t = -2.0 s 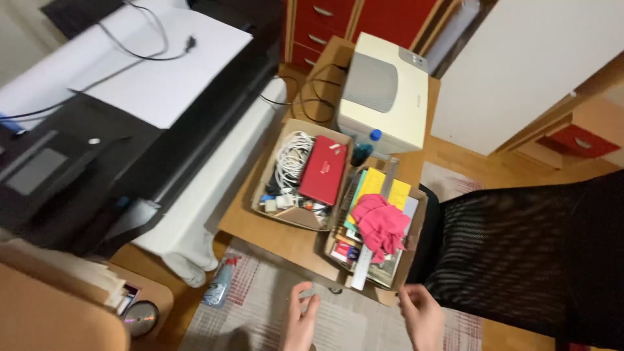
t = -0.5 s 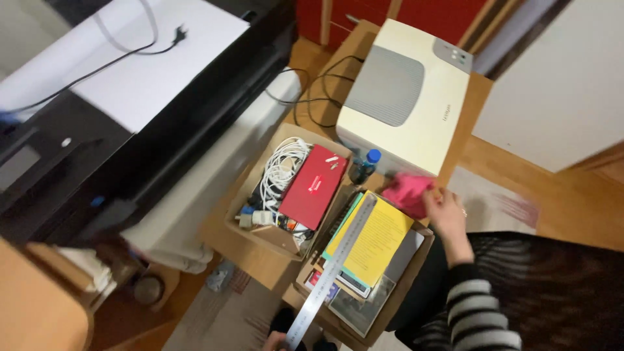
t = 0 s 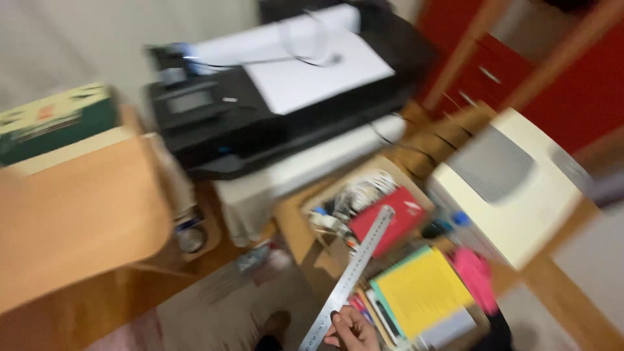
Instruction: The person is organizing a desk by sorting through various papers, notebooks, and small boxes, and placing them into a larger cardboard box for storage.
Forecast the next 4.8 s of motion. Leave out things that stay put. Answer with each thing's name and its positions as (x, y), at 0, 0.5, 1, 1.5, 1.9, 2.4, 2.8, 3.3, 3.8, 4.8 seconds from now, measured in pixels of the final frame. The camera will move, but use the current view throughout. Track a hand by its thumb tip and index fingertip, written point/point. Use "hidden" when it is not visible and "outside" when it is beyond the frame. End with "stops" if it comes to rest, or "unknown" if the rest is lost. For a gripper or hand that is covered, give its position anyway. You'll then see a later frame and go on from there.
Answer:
metal ruler: (347, 280) (163, 262) (80, 165) (87, 157) (78, 160) stops
cardboard box of cables and chargers: (366, 210) (366, 210) (366, 210) (366, 210) (366, 210) (366, 210) (366, 210) (366, 210) (343, 217) (118, 321)
flat red box: (388, 220) (388, 220) (388, 220) (388, 220) (388, 220) (388, 220) (388, 220) (388, 220) (364, 228) (146, 334)
coiled white cable bundle: (363, 191) (363, 191) (363, 191) (363, 191) (363, 191) (363, 191) (363, 191) (363, 191) (350, 194) (134, 281)
right hand: (335, 316)/(329, 316) (208, 229)/(209, 243) (120, 150)/(133, 157) (121, 148)/(141, 154) (97, 156)/(100, 167) (284, 294)/(282, 303) (348, 348)/outside (361, 296)/(353, 303) (387, 236)/(389, 232) (197, 273)/(200, 278)

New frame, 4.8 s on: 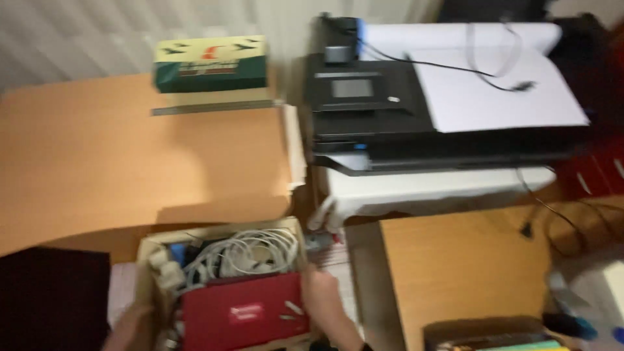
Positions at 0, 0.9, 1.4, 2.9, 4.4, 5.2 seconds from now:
cardboard box of cables and chargers: (226, 291) (138, 191) (126, 192) stops
flat red box: (245, 312) (157, 211) (141, 212) (50, 161) (61, 162) (61, 162)
small dark maroon case: hidden hidden hidden (104, 213) (17, 152) (17, 152)
coiled white cable bundle: (246, 255) (162, 171) (154, 178) (154, 178) (128, 184) (90, 160)
left hand: (172, 307)/(169, 309) (63, 182)/(75, 179) (106, 211)/(106, 207) (19, 178)/(24, 181) (2, 168)/(5, 159) (54, 171)/(66, 153)
right hand: (309, 276)/(309, 282) (201, 191)/(211, 193) (154, 218)/(158, 189) (115, 215)/(131, 202) (121, 206)/(133, 198) (106, 206)/(133, 187)

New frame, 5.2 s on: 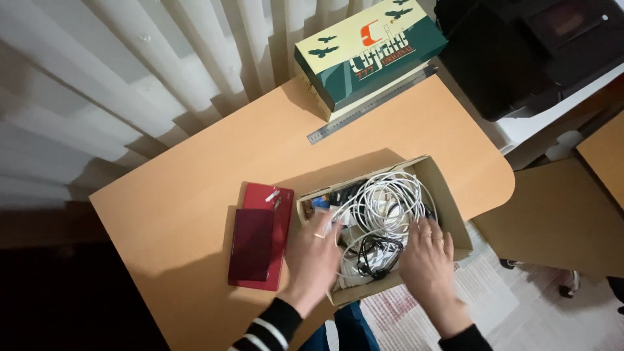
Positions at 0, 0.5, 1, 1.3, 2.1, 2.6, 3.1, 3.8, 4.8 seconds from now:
flat red box: (265, 232) (265, 232) (265, 232) (265, 232) (265, 232) (265, 232) (261, 230) (395, 249) (409, 234)
small dark maroon case: (252, 244) (252, 244) (252, 244) (249, 247) (286, 260) (342, 255) (336, 254) hidden (343, 238)
coiled white cable bundle: (385, 213) (399, 204) stops
left hand: (337, 245)/(337, 218) (366, 267)/(365, 225) (267, 292)/(275, 287) (253, 266)/(230, 250) (297, 293)/(254, 251) (267, 273)/(248, 253) (285, 263)/(241, 224) (381, 300)/(361, 238) (405, 217)/(400, 186)
right hand: (407, 252)/(408, 218) (388, 223)/(393, 201) (328, 222)/(334, 206) (334, 228)/(319, 201) (302, 263)/(304, 252) (353, 252)/(358, 245) (349, 266)/(369, 279) (402, 257)/(399, 246) (404, 243)/(447, 219)

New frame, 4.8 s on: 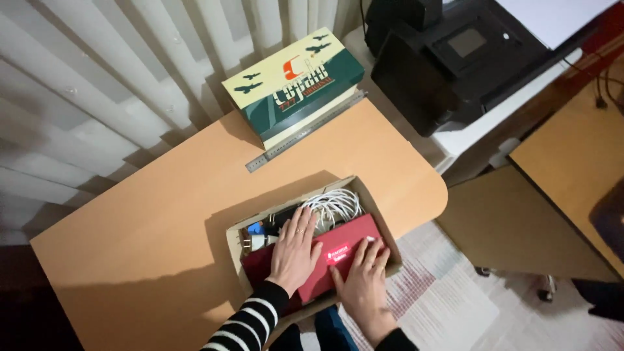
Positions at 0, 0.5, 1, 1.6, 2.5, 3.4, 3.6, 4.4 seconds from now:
cardboard box of cables and chargers: (312, 252) (312, 252) (314, 255) (352, 157) (197, 204) (199, 172) (192, 169) (190, 169)
flat red box: (334, 256) (335, 257) (335, 263) (376, 160) (224, 202) (223, 176) (219, 174) (217, 171)
small dark maroon case: (259, 267) (264, 279) (267, 288) (321, 189) (169, 246) (162, 206) (155, 202) (159, 196)
coiled white cable bundle: (332, 208) (332, 208) (322, 219) (354, 128) (198, 174) (198, 143) (192, 141) (199, 139)
left hand: (322, 241)/(315, 211) (275, 250)/(274, 221) (247, 291)/(245, 277) (301, 206)/(302, 202) (159, 259)/(149, 255) (145, 215)/(144, 209) (144, 207)/(140, 204) (226, 238)/(231, 229)
right hand: (330, 265)/(368, 238) (373, 255)/(379, 244) (382, 235)/(373, 227) (405, 117)/(403, 120) (256, 174)/(256, 162) (236, 118)/(225, 97) (226, 111)/(218, 89) (367, 257)/(363, 238)

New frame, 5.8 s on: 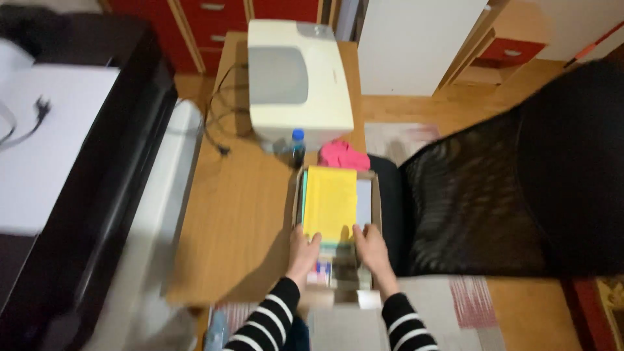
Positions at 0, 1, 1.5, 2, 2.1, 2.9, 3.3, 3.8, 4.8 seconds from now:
stack of notebooks with yellow sheet: (330, 206) (283, 239) (230, 219) (231, 204) stops
small red and blue staple boxes: (321, 272) (321, 272) (321, 272) (311, 267) (307, 264) (267, 197) stops
photo and white brochure: hidden (349, 244) (349, 244) (349, 244) (349, 244) (349, 244) (349, 248) (348, 249) (301, 249)
pale blue envelopes: (364, 202) (364, 202) (364, 202) (364, 202) (364, 202) (364, 202) (364, 202) (364, 202) (383, 191)
left hand: (319, 237)/(302, 228) (275, 262)/(266, 246) (217, 221)/(214, 221) (244, 207)/(245, 196) (280, 207)/(284, 202) (231, 214)/(234, 210) (336, 249)/(325, 240) (343, 241)/(342, 243) (291, 262)/(278, 256)
right hand: (353, 225)/(362, 229) (304, 242)/(320, 210) (349, 246)/(353, 232) (317, 276)/(318, 260) (313, 265)/(312, 253) (274, 220)/(275, 205) (359, 272)/(373, 262) (355, 269)/(372, 252) (388, 191)/(385, 182)

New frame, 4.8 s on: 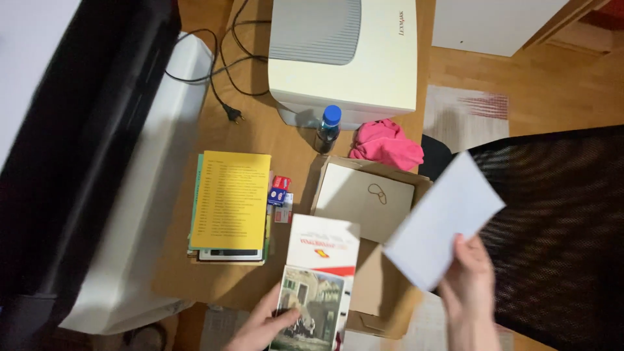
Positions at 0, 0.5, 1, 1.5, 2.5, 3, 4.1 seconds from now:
photo and white brochure: (316, 288) (266, 276) (344, 218) (336, 222) (232, 152) stops
pale blue envelopes: (444, 221) (400, 205) (319, 288) (333, 295) (218, 208) stops
long brown cardboard strip: hidden (379, 278) (390, 230) (390, 230) (397, 239) (218, 220) (218, 220)
small cork rectangle: hidden hidden (346, 312) (359, 323) (232, 232) stops
white notebook with rubber bands: (363, 202) (363, 202) (363, 202) (363, 202) (363, 202) (363, 202) (353, 259)
left hand: (300, 308)/(285, 283) (256, 295)/(250, 268) (302, 277)/(318, 275) (328, 298)/(320, 272) (195, 220)/(190, 206) (174, 246)/(181, 240) (283, 268)/(279, 239)
right hand: (457, 237)/(452, 216) (413, 213)/(420, 202) (356, 344)/(337, 328) (368, 303)/(380, 279) (395, 288)/(389, 297) (317, 254)/(318, 245) (362, 273)/(371, 259)

